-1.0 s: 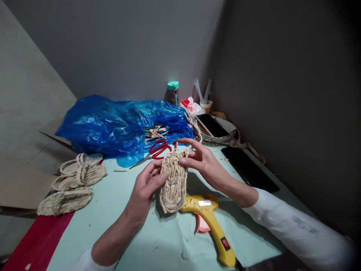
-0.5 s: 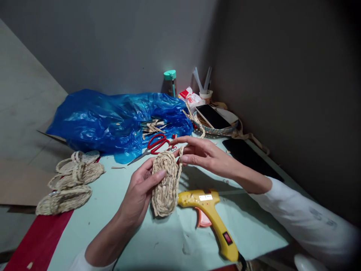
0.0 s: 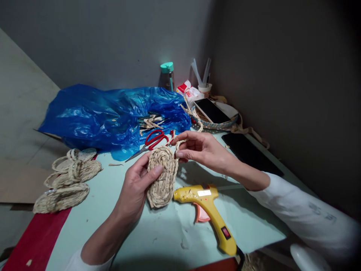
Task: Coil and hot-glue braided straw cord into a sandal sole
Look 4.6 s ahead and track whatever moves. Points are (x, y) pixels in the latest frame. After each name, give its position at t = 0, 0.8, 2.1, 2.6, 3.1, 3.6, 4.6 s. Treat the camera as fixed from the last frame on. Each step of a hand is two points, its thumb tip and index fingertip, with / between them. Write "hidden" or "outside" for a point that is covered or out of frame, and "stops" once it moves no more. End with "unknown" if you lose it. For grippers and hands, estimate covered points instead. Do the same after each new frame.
coiled straw sandal sole: (161, 178) (157, 174) (154, 176) (156, 177) (156, 177) (156, 174) (160, 159)
left hand: (165, 163)/(164, 149) (160, 159)/(158, 150) (157, 161)/(154, 152) (159, 164)/(154, 153) (160, 163)/(156, 153) (149, 153)/(158, 148) (178, 176)/(165, 147)
right hand: (174, 155)/(174, 146) (169, 170)/(165, 138) (167, 175)/(170, 142) (169, 173)/(173, 146) (170, 172)/(174, 150) (170, 167)/(172, 145) (170, 167)/(177, 135)

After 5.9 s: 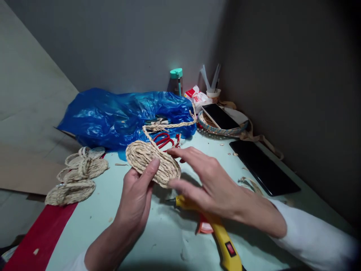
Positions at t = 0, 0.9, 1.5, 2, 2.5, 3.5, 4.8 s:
coiled straw sandal sole: (153, 163) (159, 171) (162, 171) (165, 171) (168, 176) (159, 169) (160, 187)
left hand: (161, 157)/(161, 151) (166, 161)/(166, 154) (155, 158)/(155, 153) (159, 163)/(159, 154) (161, 165)/(160, 157) (156, 159)/(153, 153) (158, 166)/(156, 154)
right hand: (167, 179)/(166, 153) (166, 190)/(163, 162) (175, 186)/(168, 159) (172, 187)/(170, 157) (172, 190)/(170, 163) (167, 190)/(163, 156) (185, 156)/(184, 167)

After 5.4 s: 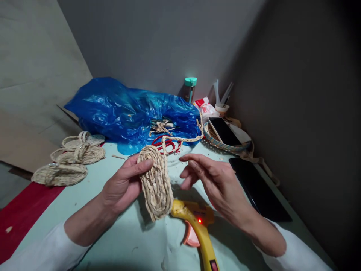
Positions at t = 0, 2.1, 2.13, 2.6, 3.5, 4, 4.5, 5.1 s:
coiled straw sandal sole: (155, 183) (128, 165) (128, 165) (125, 161) (128, 161) (128, 159) (132, 157) (142, 160)
red-handled scissors: (161, 147) (161, 147) (161, 147) (161, 147) (155, 143) (154, 140) (179, 157) (179, 179)
left hand: (157, 160)/(156, 154) (129, 152)/(135, 142) (129, 152)/(135, 142) (127, 148)/(131, 139) (130, 144)/(131, 137) (129, 140)/(129, 135) (136, 143)/(136, 132) (143, 148)/(141, 132)
right hand: (191, 165)/(180, 164) (271, 247)/(243, 231) (271, 241)/(245, 229) (226, 172)/(238, 187) (165, 152)/(164, 148) (153, 152)/(150, 144) (183, 162)/(176, 153) (174, 190)/(176, 185)

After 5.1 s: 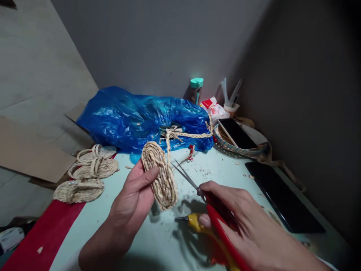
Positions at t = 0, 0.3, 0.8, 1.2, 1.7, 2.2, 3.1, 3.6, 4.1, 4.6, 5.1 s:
coiled straw sandal sole: (159, 175) (162, 178) (162, 179) (162, 180) (164, 176) (170, 184) (174, 186) (175, 187) stops
red-handled scissors: (206, 202) (203, 210) (204, 213) (205, 216) (205, 207) (200, 208) (198, 207) (195, 207) (197, 206) (193, 206) (192, 203)
left hand: (160, 164)/(154, 145) (165, 168)/(157, 147) (165, 168)/(159, 149) (167, 169)/(161, 149) (172, 172)/(165, 151) (181, 182)/(171, 155) (185, 184)/(179, 159) (186, 187)/(176, 159) (188, 187)/(178, 159) (192, 189)/(182, 163) (190, 189)/(179, 163)
right hand: (199, 209)/(197, 201) (203, 217)/(194, 202) (212, 230)/(196, 208) (212, 227)/(197, 214) (209, 217)/(203, 219) (189, 227)/(203, 223) (192, 213)/(200, 217) (183, 219)/(198, 211) (188, 214)/(200, 211) (187, 214)/(198, 211) (182, 220)/(197, 207)

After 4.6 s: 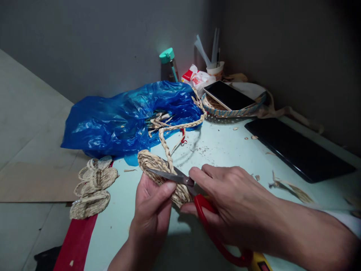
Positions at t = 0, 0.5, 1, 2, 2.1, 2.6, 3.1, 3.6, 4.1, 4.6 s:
coiled straw sandal sole: (164, 178) (166, 177) (166, 178) (166, 179) (165, 178) (163, 178) (163, 177) (157, 176) (148, 168) (155, 173)
red-handled scissors: (194, 188) (193, 186) (194, 188) (195, 189) (194, 187) (194, 187) (193, 189) (189, 189) (196, 162) (194, 167)
braided straw cord: (199, 122) (199, 122) (199, 122) (199, 122) (199, 122) (199, 122) (199, 122) (199, 122) (196, 111) (205, 118)
left hand: (178, 175)/(165, 150) (178, 175)/(164, 151) (178, 176)/(166, 154) (178, 176)/(170, 166) (178, 176)/(169, 166) (177, 176)/(166, 167) (177, 174)/(167, 162) (170, 175)/(160, 167) (160, 163)/(150, 154) (156, 163)/(153, 156)
right hand: (187, 199)/(198, 192) (183, 207)/(196, 189) (189, 196)/(194, 190) (186, 198)/(199, 192) (186, 202)/(199, 192) (183, 209)/(197, 197) (182, 199)/(196, 198) (176, 198)/(190, 198) (180, 176)/(204, 175) unknown

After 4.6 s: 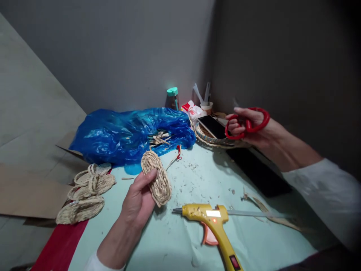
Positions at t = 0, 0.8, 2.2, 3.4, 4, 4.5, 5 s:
coiled straw sandal sole: (156, 178) (161, 184) (165, 187) (180, 195) (146, 192) (138, 189) (125, 182)
red-handled scissors: (188, 175) (185, 181) (185, 187) (185, 162) (161, 175) (153, 174) (136, 166)
braided straw cord: (199, 142) (213, 157) (213, 157) (213, 157) (221, 153) (232, 137) (223, 110)
left hand: (159, 170)/(156, 164) (162, 174)/(156, 170) (171, 177)/(168, 162) (177, 181)/(177, 169) (149, 181)/(149, 169) (141, 177)/(142, 166) (126, 170)/(127, 158)

